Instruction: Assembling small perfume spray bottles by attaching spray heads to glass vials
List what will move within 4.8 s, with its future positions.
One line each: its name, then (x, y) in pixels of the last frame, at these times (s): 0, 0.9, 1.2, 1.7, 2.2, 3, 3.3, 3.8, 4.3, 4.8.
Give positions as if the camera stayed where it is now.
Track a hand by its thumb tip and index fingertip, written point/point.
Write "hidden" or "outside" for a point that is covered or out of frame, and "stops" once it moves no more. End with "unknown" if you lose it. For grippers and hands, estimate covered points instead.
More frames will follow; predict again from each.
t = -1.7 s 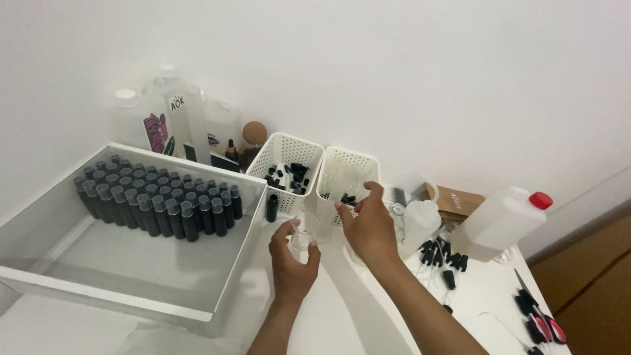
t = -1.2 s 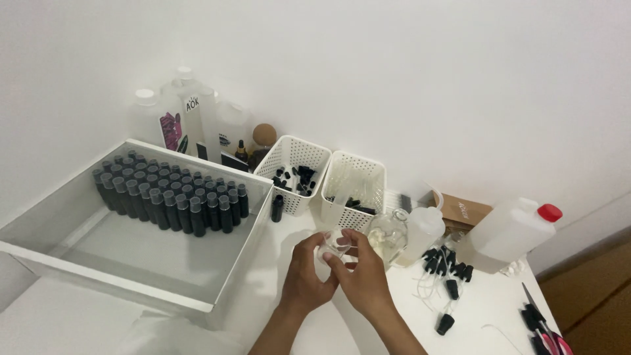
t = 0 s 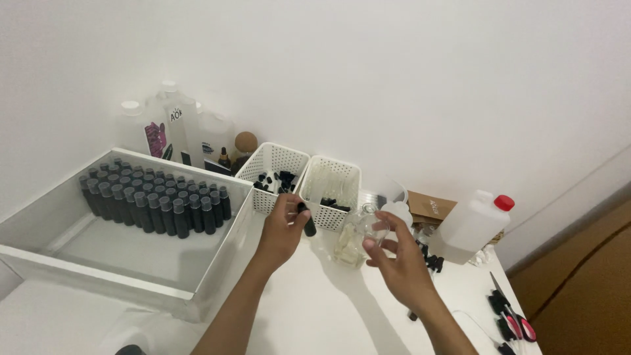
small clear measuring beaker: (380, 235) (359, 175) (355, 174) (346, 171) (344, 169) (345, 169) (343, 168) (340, 169) (336, 169) (332, 169)
small black vial: (307, 220) (328, 193) (330, 192) (329, 192) (327, 191) stops
left hand: (307, 212)/(302, 203) (335, 201)/(335, 183) (337, 201)/(338, 183) (335, 202)/(336, 183) (334, 200)/(335, 183) (333, 200)/(335, 183) (333, 201)/(335, 184) (332, 201)/(334, 185) stops
right hand: (367, 239)/(375, 214) (362, 189)/(368, 161) (357, 189)/(361, 161) (354, 186)/(351, 158) (354, 186)/(347, 156) (355, 184)/(347, 157) (356, 185)/(346, 158) (354, 185)/(341, 159) (353, 183)/(338, 159) (353, 185)/(334, 161)

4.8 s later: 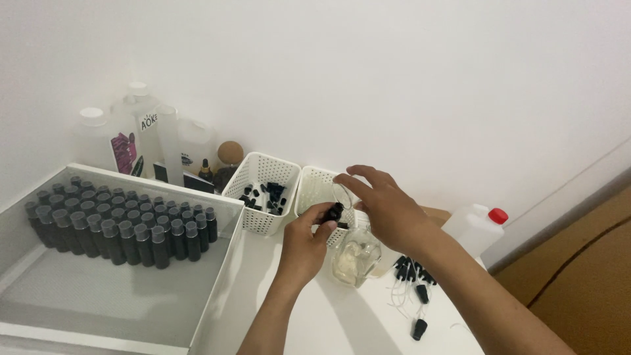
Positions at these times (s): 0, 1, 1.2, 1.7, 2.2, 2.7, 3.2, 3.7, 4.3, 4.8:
small clear measuring beaker: (347, 196) (396, 317) (387, 319) (382, 315) stops
small black vial: (331, 215) (313, 203) (313, 203) (322, 207) (326, 214) (331, 218) (356, 236) (347, 230) (330, 225) (335, 233)
black spray head with dip tube: (419, 329) (419, 329) (419, 329) (425, 331) (489, 304) (425, 243) (388, 224) (366, 221) (346, 208) (335, 198)
left hand: (332, 222)/(334, 204) (317, 211)/(312, 194) (317, 212)/(311, 194) (327, 214)/(319, 195) (335, 218)/(330, 200) (341, 220)/(341, 200) (367, 243)/(371, 222) (355, 238)/(359, 211) (344, 219)/(343, 204) (332, 221)/(347, 220)
right hand: (361, 208)/(339, 182) (393, 331)/(397, 305) (390, 336)/(394, 308) (413, 338)/(409, 324) (483, 314)/(498, 306) (424, 253)/(430, 234) (397, 231)/(384, 215) (368, 211)/(379, 237) (349, 206)/(360, 218) (337, 208)/(347, 215)

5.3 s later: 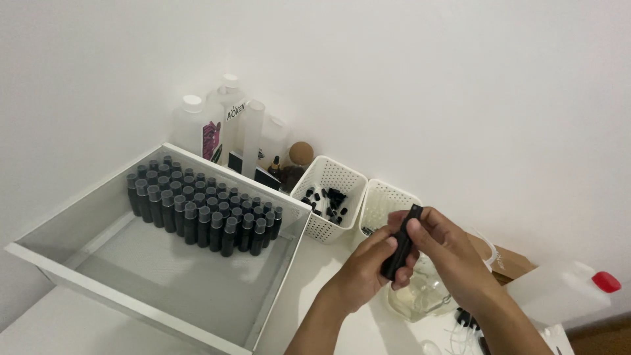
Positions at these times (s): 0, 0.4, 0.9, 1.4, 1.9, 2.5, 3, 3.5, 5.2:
small black vial: (396, 254) (392, 237) (390, 223) (438, 236) (456, 237) (442, 235) (411, 244) (407, 250) (246, 238)
black spray head with dip tube: (413, 216) (408, 206) (397, 201) (442, 199) (460, 201) (444, 200) (407, 209) (405, 220) hidden
small clear plastic cap: hidden hidden hidden hidden hidden hidden (407, 195) (413, 217) hidden
left hand: (397, 239)/(414, 237) (394, 233)/(383, 238) (397, 227)/(392, 206) (340, 177)/(342, 175) (310, 189)/(313, 184) (310, 184)/(320, 179) (413, 203)/(405, 190) (417, 190)/(431, 241) (241, 235)/(245, 228)
right hand: (409, 223)/(389, 224) (404, 206)/(387, 222) (406, 233)/(403, 202) (449, 247)/(432, 237) (460, 252)/(446, 234) (447, 250)/(429, 233) (413, 260)/(398, 242) (404, 269)/(428, 259) unknown

